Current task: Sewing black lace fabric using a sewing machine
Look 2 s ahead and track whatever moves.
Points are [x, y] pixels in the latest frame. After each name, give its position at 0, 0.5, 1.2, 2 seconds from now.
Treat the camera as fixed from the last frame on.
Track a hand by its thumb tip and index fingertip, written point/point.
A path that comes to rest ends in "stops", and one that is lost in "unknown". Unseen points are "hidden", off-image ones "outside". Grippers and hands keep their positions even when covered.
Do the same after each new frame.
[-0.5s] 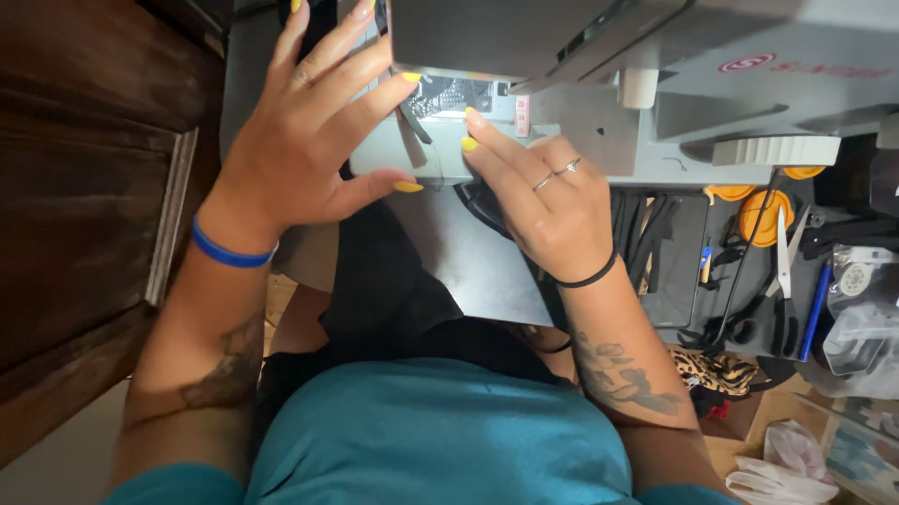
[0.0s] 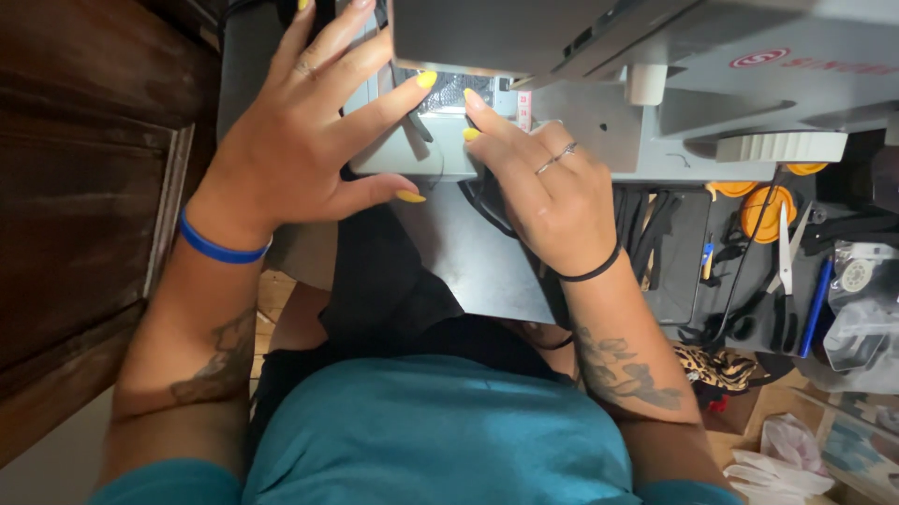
right hand: [513, 140]/[481, 137] [493, 145]/[479, 133] [510, 169]/[486, 158] [510, 165]/[484, 158]

